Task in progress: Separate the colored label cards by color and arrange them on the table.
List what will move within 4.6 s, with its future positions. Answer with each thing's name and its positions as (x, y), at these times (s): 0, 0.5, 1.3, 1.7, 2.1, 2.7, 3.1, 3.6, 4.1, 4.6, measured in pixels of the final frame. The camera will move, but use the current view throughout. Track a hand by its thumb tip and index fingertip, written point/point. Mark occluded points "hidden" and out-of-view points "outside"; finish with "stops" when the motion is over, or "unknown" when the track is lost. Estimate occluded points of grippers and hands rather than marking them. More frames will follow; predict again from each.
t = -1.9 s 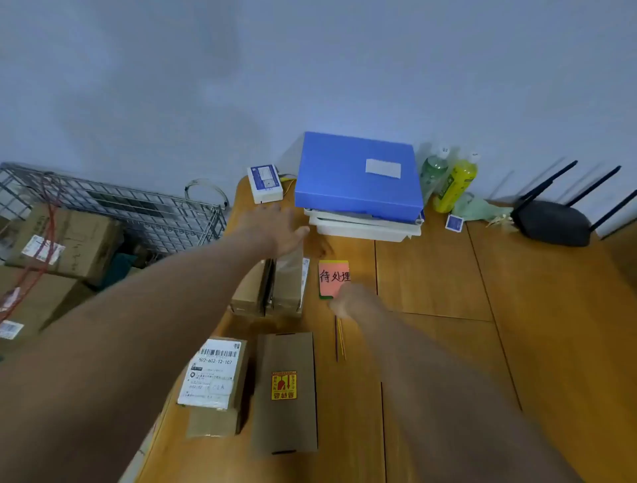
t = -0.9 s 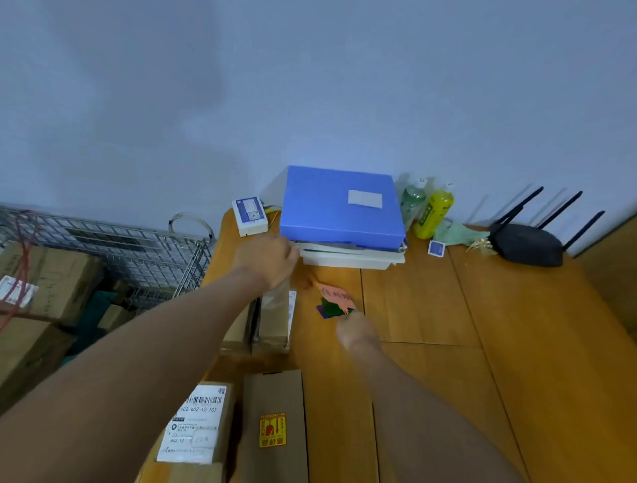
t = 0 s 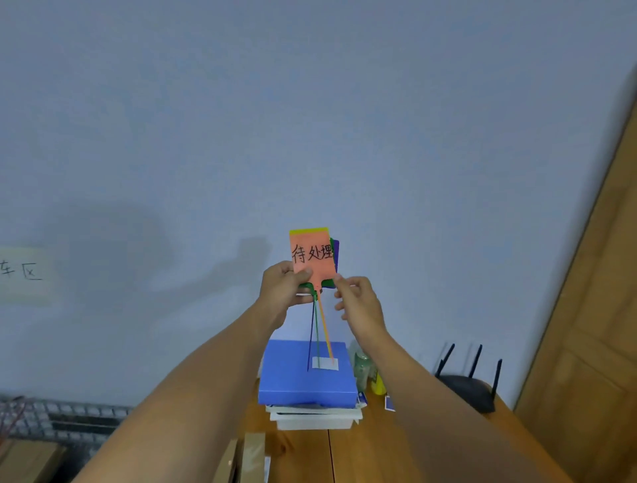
pink label card: (313, 256) (329, 261) (346, 410) (339, 463) (339, 470) stops
yellow label card: (310, 231) (329, 234) (303, 346) (291, 372) (304, 380) (400, 406) (501, 400) (501, 404) (441, 466) (424, 476)
green label card: (326, 283) (304, 261) (285, 356) (275, 388) (287, 397) (375, 418) (469, 406) (462, 428) (411, 462) outside
purple label card: (336, 251) hidden hidden hidden hidden (422, 446) (457, 433) (498, 418) (441, 449) (435, 482)
left hand: (309, 272)/(309, 274) (315, 278)/(316, 279) (296, 367)/(295, 366) (286, 392)/(287, 392) (299, 399)/(299, 401) (401, 435)/(397, 433) (505, 428)/(499, 429) (483, 441)/(479, 442) (433, 472)/(425, 470) outside
right hand: (336, 275)/(340, 285) (341, 275)/(340, 287) (355, 425)/(354, 427) (347, 469)/(348, 475) (351, 473)/(351, 480) (438, 434)/(429, 445) (516, 418)/(521, 421) (520, 420)/(513, 419) (451, 473)/(451, 471) (435, 477)/(433, 481)

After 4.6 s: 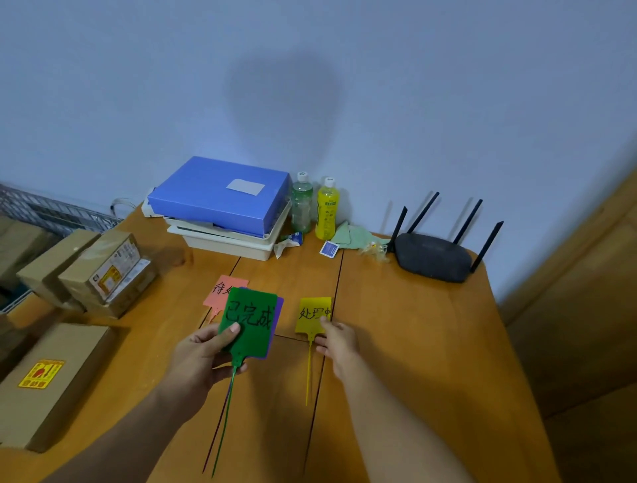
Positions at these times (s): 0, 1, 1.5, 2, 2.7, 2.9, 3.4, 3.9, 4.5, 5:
green label card: (248, 322) (362, 193) (560, 151) (495, 266) (396, 331) (397, 328) stops
purple label card: (278, 314) (383, 237) (513, 143) (486, 245) (385, 296) (384, 300) (442, 273) outside outside (543, 324)
left hand: (239, 331)/(246, 332) (356, 198)/(346, 215) (522, 160)/(495, 174) (471, 253)/(471, 267) (376, 301)/(376, 309) (376, 304)/(375, 310) (430, 277)/(429, 287) outside (636, 285)/outside (528, 342)/(527, 322)
right hand: (320, 318)/(327, 324) (396, 193)/(381, 214) (627, 172)/(614, 173) (528, 282)/(521, 278) (406, 334)/(409, 335) (407, 334)/(409, 331) (483, 293)/(468, 298) outside outside (568, 343)/(563, 319)

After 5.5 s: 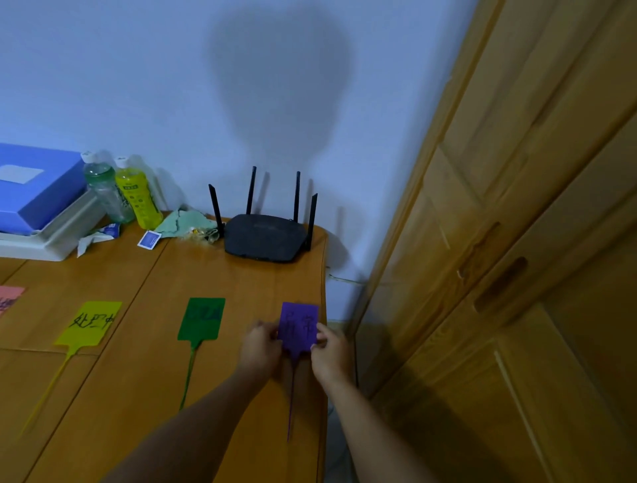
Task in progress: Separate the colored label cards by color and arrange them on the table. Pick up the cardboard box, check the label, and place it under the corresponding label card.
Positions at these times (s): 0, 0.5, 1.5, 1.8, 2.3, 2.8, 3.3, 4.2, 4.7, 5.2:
left hand: (274, 342)/(281, 328) (274, 337)/(282, 326) (246, 252)/(226, 257) (146, 212)/(136, 227) unknown
right hand: (318, 345)/(317, 322) (316, 336)/(316, 316) (294, 254)/(313, 253) (260, 217)/(304, 199) unknown

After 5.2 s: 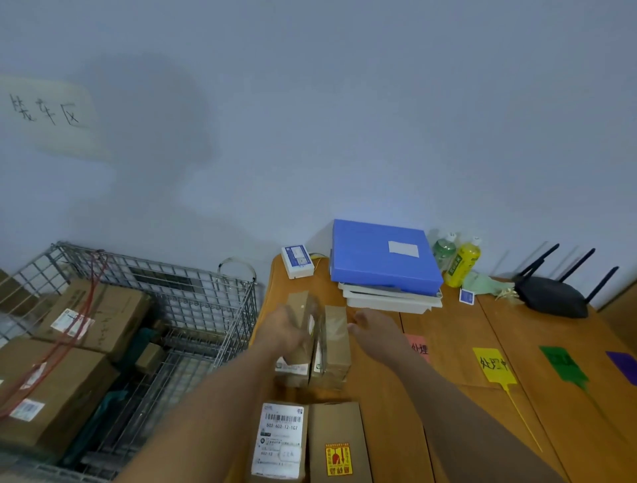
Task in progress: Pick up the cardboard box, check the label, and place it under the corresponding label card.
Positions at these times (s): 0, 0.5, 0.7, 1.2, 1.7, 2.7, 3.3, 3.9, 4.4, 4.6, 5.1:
narrow cardboard box with yellow-cornered label: (303, 322) (329, 143) (354, 73) outside (427, 35) (447, 57) (433, 105) (496, 181) (560, 241) (578, 284) (481, 380)
left hand: (306, 334)/(293, 319) (318, 170)/(302, 155) (336, 111)/(321, 90) outside (403, 9)/(396, 20) (406, 55)/(394, 16) (396, 105)/(387, 69) (459, 147)/(430, 141) (533, 193)/(491, 205) (535, 256)/(530, 258) (469, 388)/(458, 370)
right hand: (348, 323)/(354, 315) (360, 161)/(356, 159) (386, 101)/(389, 98) (433, 75)/outside outside (503, 78)/(499, 64) (459, 168)/(467, 136) (561, 189)/(540, 192) (591, 278)/(574, 260) (608, 315)/(585, 295) (504, 404)/(489, 391)

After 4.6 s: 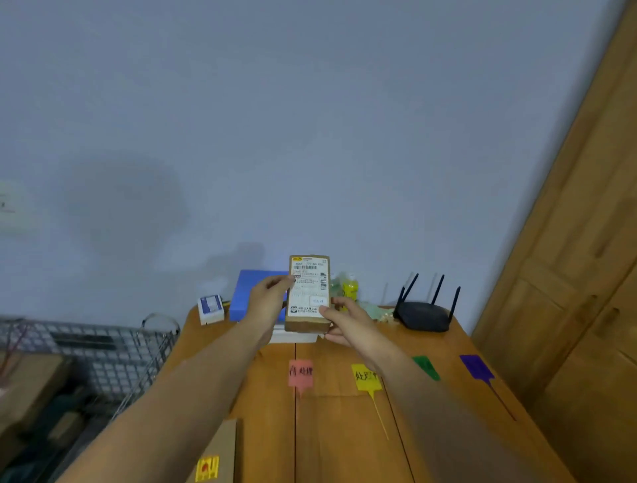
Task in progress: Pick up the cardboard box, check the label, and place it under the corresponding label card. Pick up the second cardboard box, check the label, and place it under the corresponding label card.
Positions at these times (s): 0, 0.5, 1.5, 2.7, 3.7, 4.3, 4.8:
narrow cardboard box with yellow-cornered label: (309, 293) (314, 380) (306, 421) stops
squarish cardboard box with white label: hidden hidden hidden (131, 461) (131, 461) (140, 455) (134, 413)
left hand: (291, 279)/(294, 281) (304, 386)/(302, 376) (298, 423)/(289, 414) (96, 328)/(105, 318) (84, 363)/(93, 359) (115, 453)/(123, 453) (117, 415)/(127, 414)
right hand: (319, 308)/(326, 300) (324, 393)/(323, 387) (316, 431)/(315, 428) (191, 335)/(214, 318) (158, 365)/(184, 345) (151, 463)/(159, 457) (149, 425)/(149, 417)

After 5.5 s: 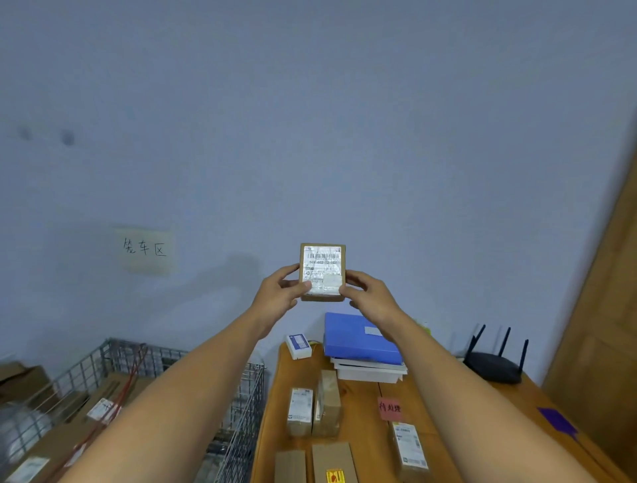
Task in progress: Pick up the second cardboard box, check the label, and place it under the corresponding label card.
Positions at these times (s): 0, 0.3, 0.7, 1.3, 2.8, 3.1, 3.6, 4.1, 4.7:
squarish cardboard box with white label: (322, 272) (330, 276) (345, 312) (426, 369) outside (601, 432) (576, 456) (584, 454) outside
left hand: (309, 285)/(302, 265) (316, 289)/(307, 269) (329, 325)/(319, 305) (391, 372)/(373, 344) (625, 414)/(595, 399) (587, 442)/(561, 430) (572, 469)/(548, 455) (566, 450)/(535, 450) (602, 354)/(565, 348)
right hand: (341, 286)/(341, 271) (347, 291)/(347, 275) (362, 327)/(359, 311) (428, 374)/(421, 352) outside/(630, 408) (607, 446)/(592, 434) (586, 473)/(573, 458) (587, 463)/(577, 450) (630, 357)/(612, 344)

